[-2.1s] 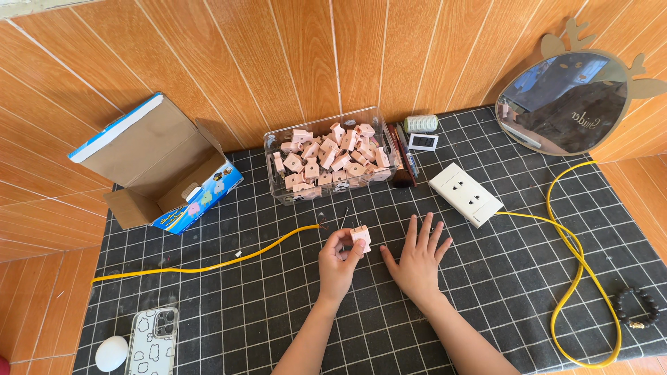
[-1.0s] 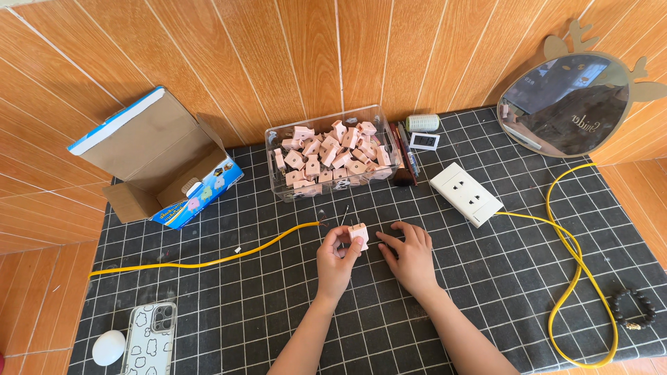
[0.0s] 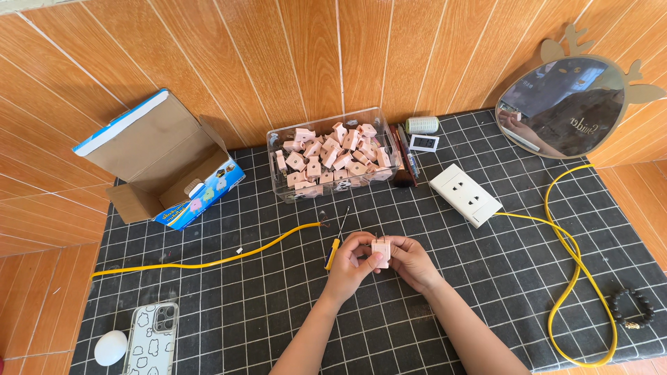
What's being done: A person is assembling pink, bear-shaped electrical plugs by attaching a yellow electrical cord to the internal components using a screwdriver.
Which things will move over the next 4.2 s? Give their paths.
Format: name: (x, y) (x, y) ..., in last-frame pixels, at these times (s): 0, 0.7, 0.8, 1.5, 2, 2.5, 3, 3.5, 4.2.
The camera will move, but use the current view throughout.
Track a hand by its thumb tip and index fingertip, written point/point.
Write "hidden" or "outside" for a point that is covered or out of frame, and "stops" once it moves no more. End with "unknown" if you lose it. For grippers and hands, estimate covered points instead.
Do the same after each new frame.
pink bear-shaped plug: (380, 252) (372, 246) (371, 245) (373, 243) (372, 245) (376, 249) (377, 248) (374, 243) (415, 214)
yellow-handled screwdriver: (337, 241) (337, 241) (337, 241) (337, 241) (337, 241) (337, 241) (337, 241) (337, 241) (361, 225)
left hand: (383, 255)/(380, 244) (375, 248)/(371, 239) (375, 247)/(370, 238) (375, 247)/(370, 239) (375, 246)/(371, 236) (377, 248)/(376, 237) (378, 249)/(377, 238) (373, 244)/(369, 237) (349, 238)/(354, 236)
right hand: (380, 242)/(373, 241) (384, 240)/(372, 242) (381, 245)/(370, 243) (375, 250)/(370, 241) (381, 243)/(370, 241) (378, 243)/(373, 245) (378, 243)/(374, 245) (376, 247)/(371, 240) (414, 221)/(410, 215)

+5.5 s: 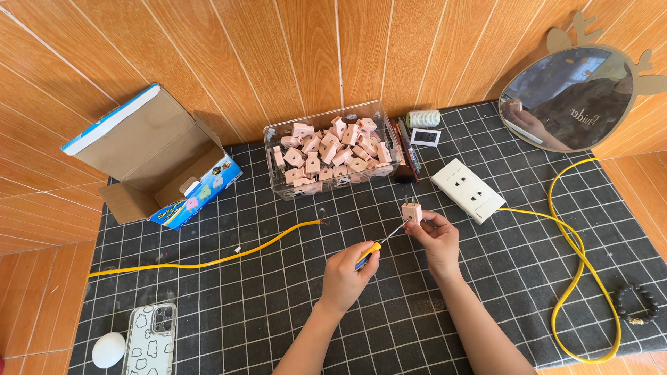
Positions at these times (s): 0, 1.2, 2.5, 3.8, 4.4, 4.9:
left hand: (377, 254)/(372, 244) (366, 246)/(364, 232) (362, 245)/(359, 228) (369, 246)/(370, 237) (367, 246)/(367, 237) (367, 250)/(372, 245)

